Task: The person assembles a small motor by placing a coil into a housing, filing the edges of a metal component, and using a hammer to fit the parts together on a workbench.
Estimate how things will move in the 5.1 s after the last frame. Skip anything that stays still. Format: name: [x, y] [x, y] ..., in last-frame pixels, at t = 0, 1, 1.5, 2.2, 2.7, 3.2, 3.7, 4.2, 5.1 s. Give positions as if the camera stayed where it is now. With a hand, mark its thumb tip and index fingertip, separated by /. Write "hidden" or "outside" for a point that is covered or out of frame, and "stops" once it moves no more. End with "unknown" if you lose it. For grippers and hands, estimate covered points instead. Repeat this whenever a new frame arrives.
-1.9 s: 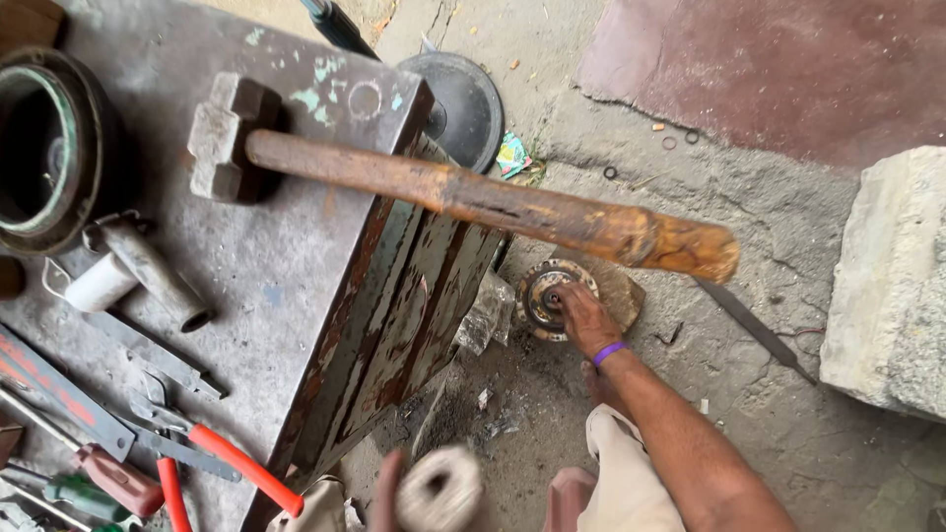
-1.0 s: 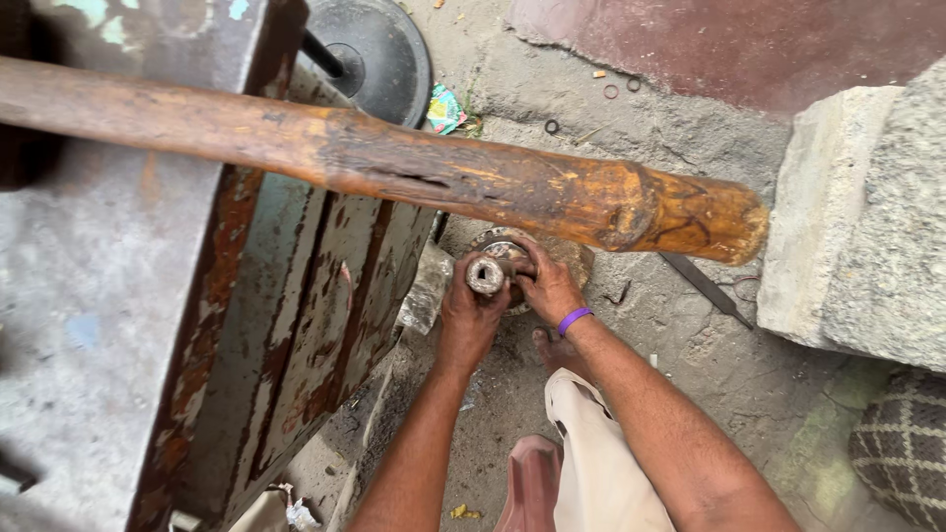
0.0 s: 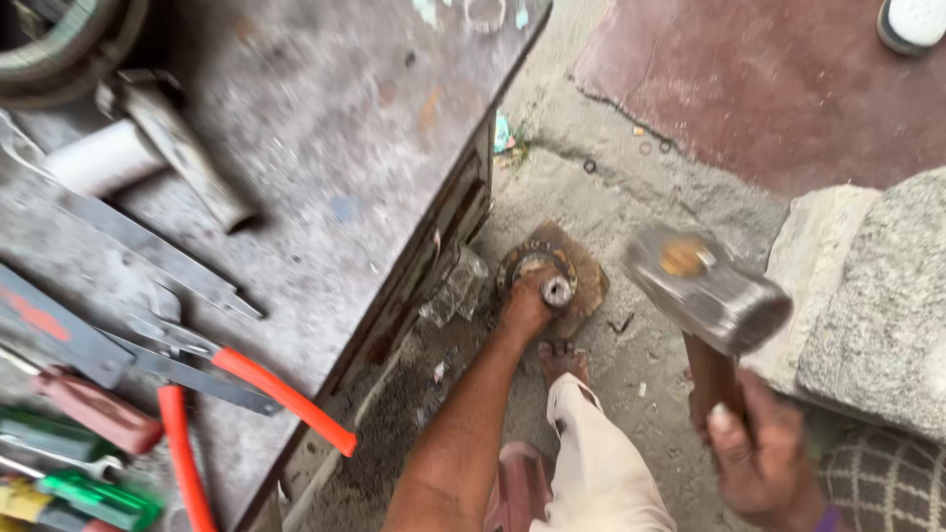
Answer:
wooden-handled sledge hammer: [717, 369] [614, 349] [639, 364] [616, 351] [646, 364] [660, 357] [625, 366] [715, 389] hidden
flanged steel pipe: [554, 291] [552, 285] [555, 292] [561, 302] [553, 295] [557, 296] [552, 293] [526, 392] hidden
round black motor housing with coil and shaft: [535, 276] [535, 276] [535, 276] [535, 276] [535, 276] [535, 276] [535, 276] [535, 276] [563, 285]
left hand: [564, 300]/[558, 267] [566, 293]/[558, 256] [563, 299]/[561, 280] [564, 304]/[560, 276] [563, 298]/[562, 278] [564, 310]/[563, 288] [566, 306]/[562, 286] [592, 351]/[569, 323] unknown
right hand: [708, 392]/[688, 350] [630, 384]/[634, 345] [649, 405]/[659, 366] [630, 383]/[633, 346] [649, 401]/[657, 355] [665, 402]/[677, 357] [634, 399]/[640, 359] [719, 409]/[751, 356] [579, 289]/[593, 284]

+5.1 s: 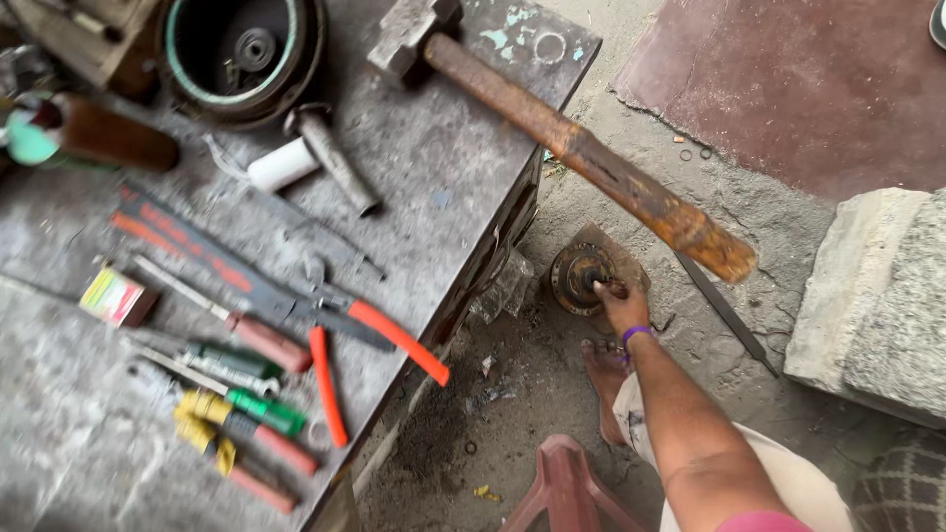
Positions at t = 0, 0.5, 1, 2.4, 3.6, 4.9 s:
round black motor housing with coil and shaft: [582, 279] [598, 271] [531, 508] outside outside [181, 518]
right hand: [598, 281]/[610, 278] [624, 273]/[623, 285] [485, 505]/[476, 512] outside outside outside/[211, 435]

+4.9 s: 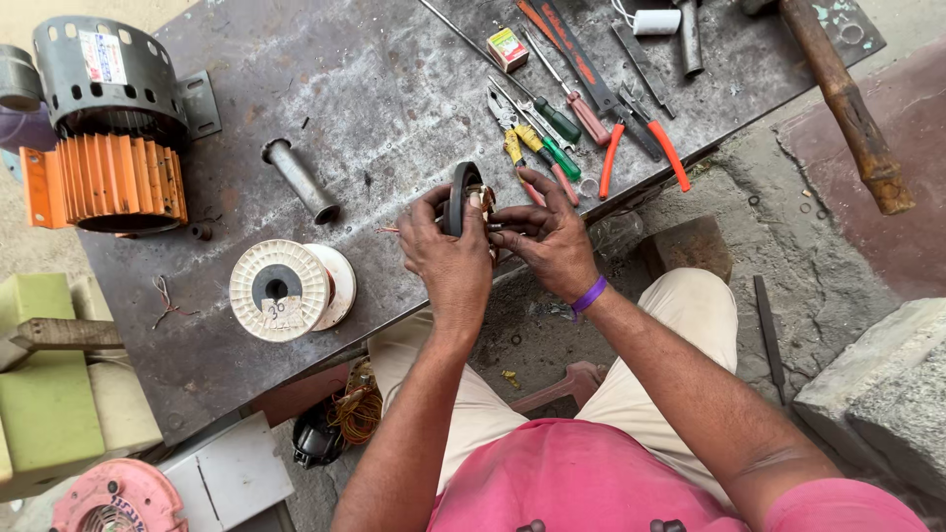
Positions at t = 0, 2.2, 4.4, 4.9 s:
flat metal file: [769, 335] [769, 335] [419, 278] [423, 276]
right hand: [500, 237]/[520, 174] [751, 437]/[777, 433] [428, 297]/[423, 268] [431, 293]/[422, 267]

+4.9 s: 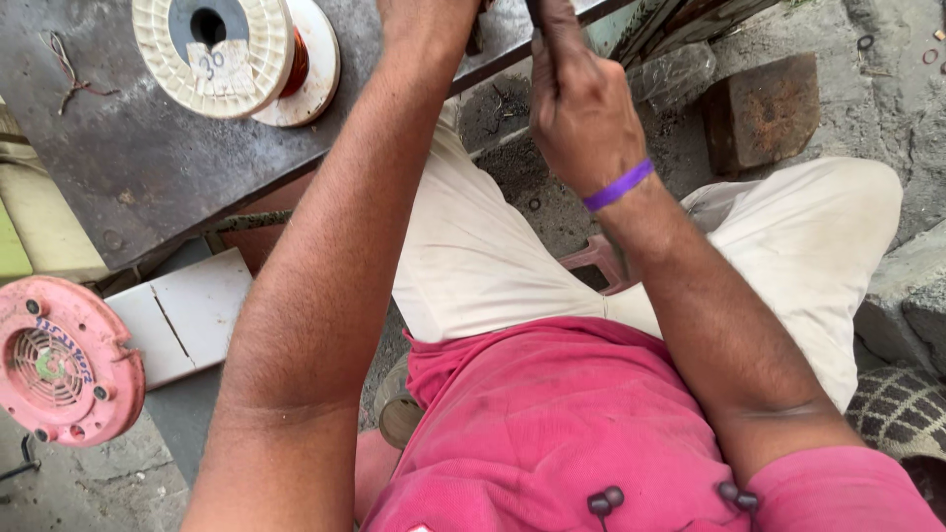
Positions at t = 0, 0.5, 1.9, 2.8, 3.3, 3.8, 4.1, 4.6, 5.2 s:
round black motor housing with coil and shaft: hidden [476, 29] outside outside outside outside outside outside outside
flat metal file: [537, 18] [540, 29] [538, 13] [549, 26] [521, 24] [533, 20] [535, 40] [537, 18] [524, 11]
right hand: [542, 51]/outside [531, 79]/outside [547, 89]/outside [546, 92]/outside [541, 107]/[560, 11] [547, 98]/outside [545, 103]/[566, 12] [551, 104]/[576, 6] [544, 106]/[564, 9]

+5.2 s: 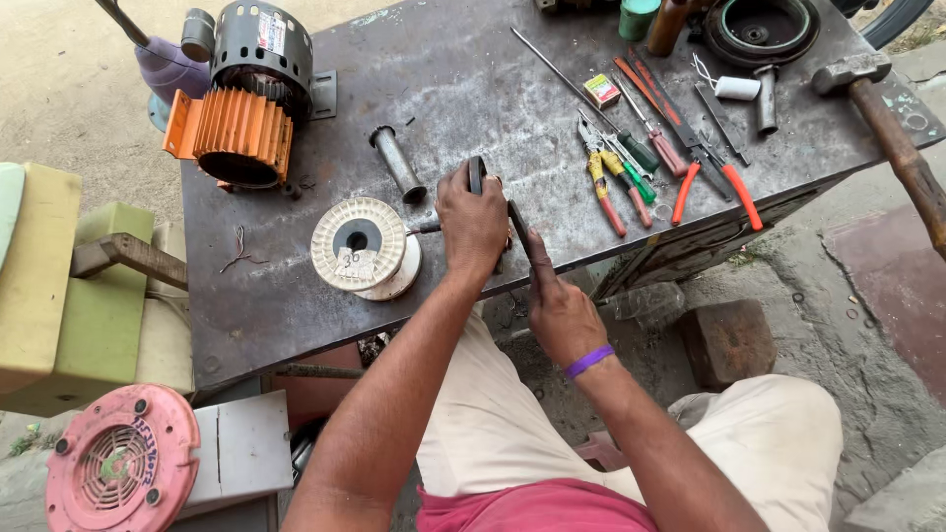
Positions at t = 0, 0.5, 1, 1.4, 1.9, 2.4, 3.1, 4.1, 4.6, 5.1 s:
round black motor housing with coil and shaft: [488, 213] [486, 227] [487, 225] [485, 226] [482, 216] [478, 218] [478, 230] [477, 228] [472, 227] [470, 221]
left hand: [488, 190]/[477, 180] [487, 189]/[469, 176] [482, 190]/[467, 178] [479, 185]/[471, 176] [478, 189]/[465, 180] [474, 189]/[460, 176] [473, 191]/[461, 180] [471, 188]/[457, 179] [468, 191]/[453, 182] [467, 196]/[453, 187]

